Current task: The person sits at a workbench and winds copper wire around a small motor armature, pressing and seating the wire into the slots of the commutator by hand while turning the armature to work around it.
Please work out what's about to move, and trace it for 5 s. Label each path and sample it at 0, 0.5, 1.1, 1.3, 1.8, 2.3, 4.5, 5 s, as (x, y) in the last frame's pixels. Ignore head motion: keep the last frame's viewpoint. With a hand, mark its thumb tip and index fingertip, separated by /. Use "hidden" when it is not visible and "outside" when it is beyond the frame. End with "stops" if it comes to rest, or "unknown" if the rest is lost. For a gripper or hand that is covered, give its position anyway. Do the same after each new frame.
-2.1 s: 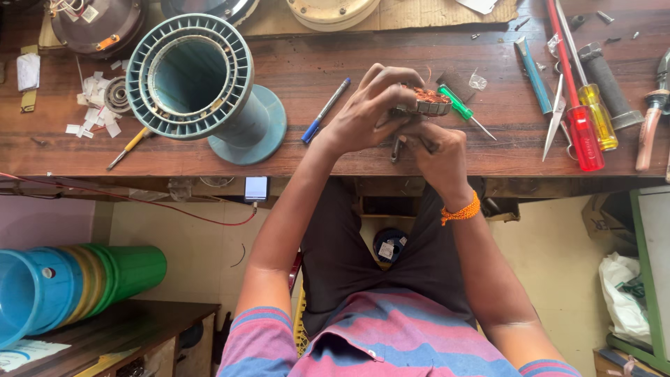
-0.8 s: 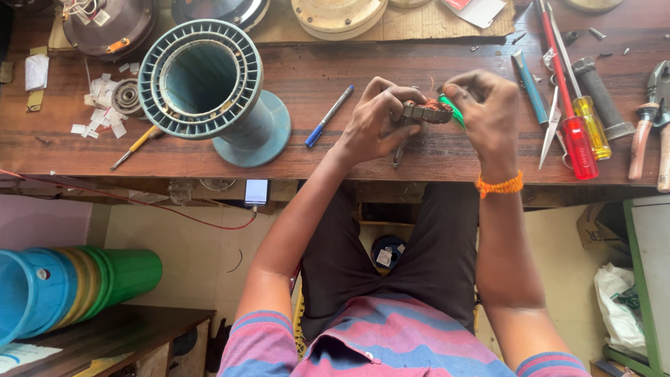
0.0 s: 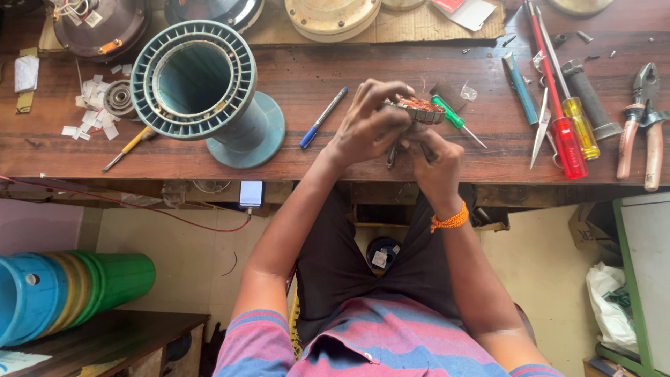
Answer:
left hand: (409, 127)/(405, 119) (404, 132)/(397, 127) (405, 125)/(393, 126) (405, 127)/(392, 123) (414, 125)/(391, 122) (411, 124)/(392, 117) unknown
right hand: (407, 137)/(408, 132) (430, 134)/(431, 130) (419, 102)/(420, 100) (416, 87)/(418, 86) (451, 117)/(455, 115) (413, 139)/(416, 133) (421, 153)/(420, 149) (416, 151)/(416, 148)

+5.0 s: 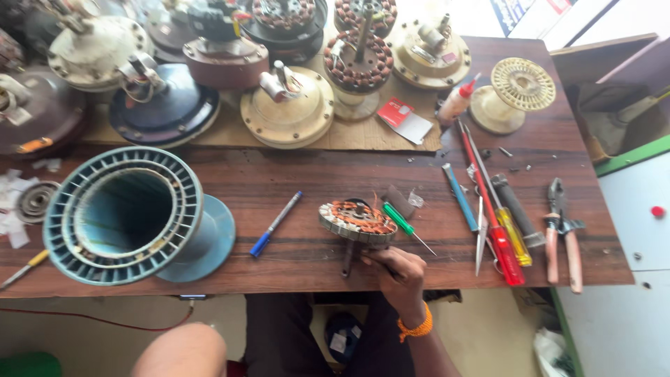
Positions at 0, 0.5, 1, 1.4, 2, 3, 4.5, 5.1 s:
right hand: (371, 257)/(371, 255) (371, 255)/(375, 254) (376, 255)/(369, 249) (374, 252)/(372, 244) (388, 260)/(390, 254) (369, 207)/(369, 203) (375, 254)/(378, 252) (367, 218)/(370, 214)

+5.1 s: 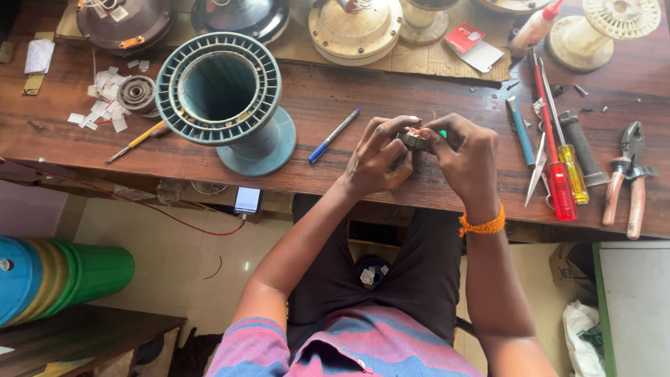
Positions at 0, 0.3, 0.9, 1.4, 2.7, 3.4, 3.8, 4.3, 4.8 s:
copper-wound motor armature: (415, 139) (423, 142) (428, 143) (424, 144) (420, 142) (426, 146) (426, 143) (423, 145) (412, 139)
left hand: (410, 156)/(402, 152) (411, 161)/(402, 153) (419, 158)/(409, 145) (417, 155)/(414, 130) (411, 155)/(405, 147) (417, 158)/(408, 143) (415, 157)/(415, 138) (411, 164)/(413, 159) (411, 153)/(404, 148)
right hand: (425, 130)/(428, 126) (425, 128)/(428, 126) (445, 124)/(447, 124) (434, 162)/(431, 154) (425, 127)/(426, 124) (446, 164)/(447, 160) (416, 165)/(419, 159) (428, 171)/(431, 171) (423, 129)/(425, 127)

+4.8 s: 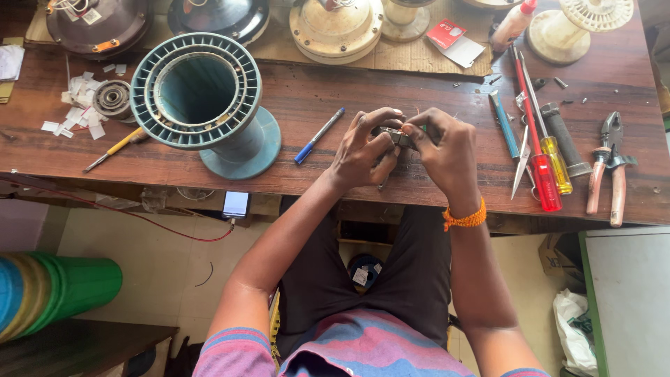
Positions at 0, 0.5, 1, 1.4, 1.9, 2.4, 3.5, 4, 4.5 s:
copper-wound motor armature: (398, 136) (413, 140) (408, 141) stops
left hand: (397, 151)/(390, 146) (396, 156)/(390, 144) (402, 152)/(391, 138) (401, 154)/(403, 130) (397, 167)/(410, 160) (402, 157)/(397, 153) (405, 153)/(388, 142) (400, 151)/(389, 131) (399, 161)/(405, 151)
right hand: (408, 126)/(410, 124) (427, 118)/(429, 116) (424, 155)/(423, 150) (413, 164)/(415, 158) (410, 168)/(411, 167) (417, 170)/(417, 169) (440, 128)/(441, 126) (410, 163)/(411, 157) (405, 170)/(402, 164)

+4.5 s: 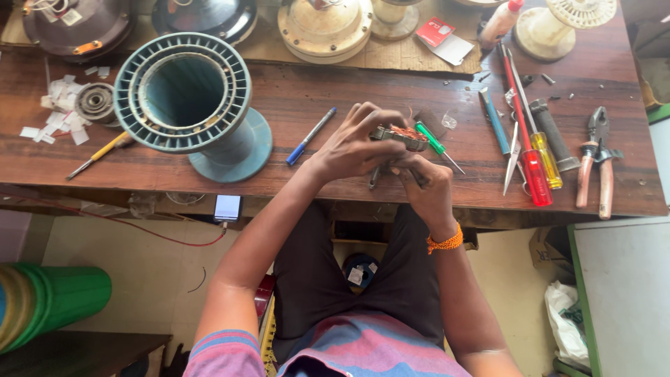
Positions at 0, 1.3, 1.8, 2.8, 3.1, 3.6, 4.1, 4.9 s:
left hand: (392, 160)/(398, 150) (398, 155)/(390, 130) (398, 150)/(381, 133) (382, 155)/(388, 153) (383, 154)/(379, 152) (384, 148)/(375, 148) (396, 154)/(378, 141) (386, 154)/(389, 140)
right hand: (398, 169)/(395, 163) (416, 121)/(417, 120) (404, 157)/(407, 151) (398, 164)/(400, 159) (404, 164)/(408, 158) (401, 125)/(402, 122) (430, 124)/(430, 117) (395, 169)/(397, 162)

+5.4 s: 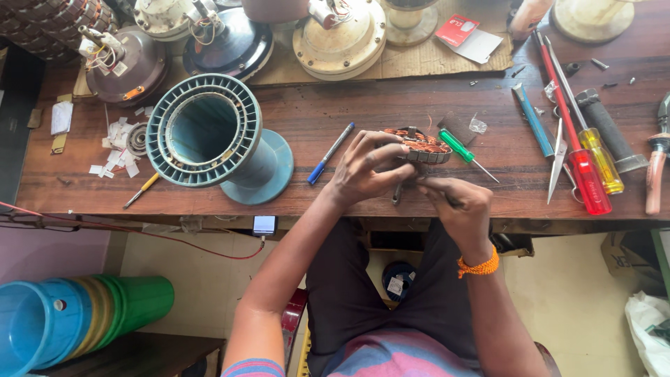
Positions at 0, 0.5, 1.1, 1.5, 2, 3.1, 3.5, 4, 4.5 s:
copper-wound motor armature: (420, 148) (403, 149) (425, 153) stops
left hand: (403, 170)/(410, 170) (403, 166)/(396, 161) (412, 168)/(398, 161) (405, 168)/(409, 147) (398, 175)/(415, 170) (406, 167)/(399, 161) (413, 167)/(397, 155) (410, 164)/(399, 149) (410, 176)/(420, 173)
right hand: (422, 185)/(424, 178) (416, 135)/(416, 129) (442, 168)/(445, 166) (433, 178)/(424, 169) (430, 185)/(422, 180) (421, 128)/(424, 128) (447, 149)/(452, 147) (422, 175)/(423, 171) (421, 186)/(425, 185)

